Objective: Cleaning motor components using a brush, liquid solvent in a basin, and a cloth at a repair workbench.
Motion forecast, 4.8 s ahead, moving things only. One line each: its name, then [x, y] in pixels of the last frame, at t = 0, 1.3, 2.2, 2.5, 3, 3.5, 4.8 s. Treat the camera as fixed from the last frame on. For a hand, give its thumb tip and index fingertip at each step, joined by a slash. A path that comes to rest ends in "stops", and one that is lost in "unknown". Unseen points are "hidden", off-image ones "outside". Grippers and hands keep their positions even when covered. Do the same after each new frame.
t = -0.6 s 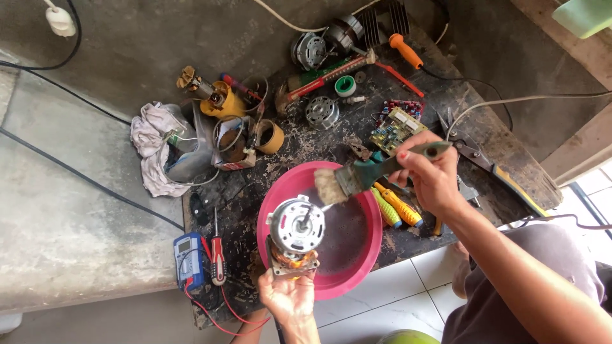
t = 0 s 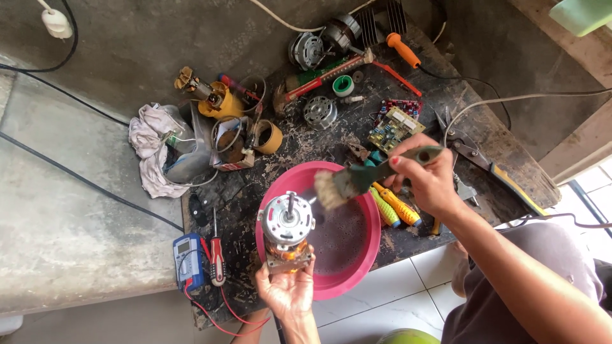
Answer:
silver electric motor with copper windings: [288, 231] [291, 227] [299, 224] [296, 225] [303, 225] [308, 225] [310, 226]
green-handled paintbrush: [370, 175] [359, 194] [354, 200] [367, 174] [361, 178] [369, 163] [350, 180]
left hand: [266, 266]/[280, 243] [273, 260]/[292, 241] [279, 256]/[297, 244] [277, 258]/[299, 237] [280, 256]/[301, 237] [284, 255]/[302, 235] [288, 252]/[299, 234]
right hand: [393, 159]/[391, 161] [379, 172]/[378, 173] [380, 177]/[378, 176] [399, 152]/[399, 154] [389, 157]/[387, 158] [397, 150]/[398, 148] [378, 173]/[378, 165]

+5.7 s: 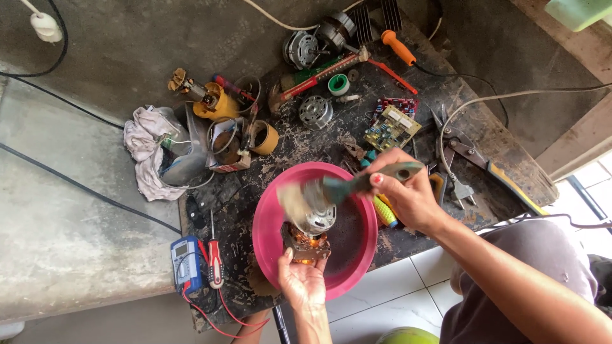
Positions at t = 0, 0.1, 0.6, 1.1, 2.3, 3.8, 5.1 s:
silver electric motor with copper windings: [310, 228] [312, 226] [307, 223] [302, 223] [307, 218] [306, 235] [312, 250]
green-handled paintbrush: [344, 188] [343, 181] [370, 199] [367, 193] [344, 213] [354, 213] [368, 202]
left hand: [289, 251]/[293, 242] [291, 250]/[294, 237] [285, 252]/[297, 234] [281, 253]/[294, 235] [287, 252]/[294, 240] [312, 259]/[286, 233] [322, 271]/[301, 247]
right hand: [374, 179]/[371, 175] [368, 182]/[367, 175] [388, 181]/[386, 183] [388, 167]/[385, 168] [370, 200]/[367, 196] [376, 198]/[376, 200] [395, 175]/[393, 179]

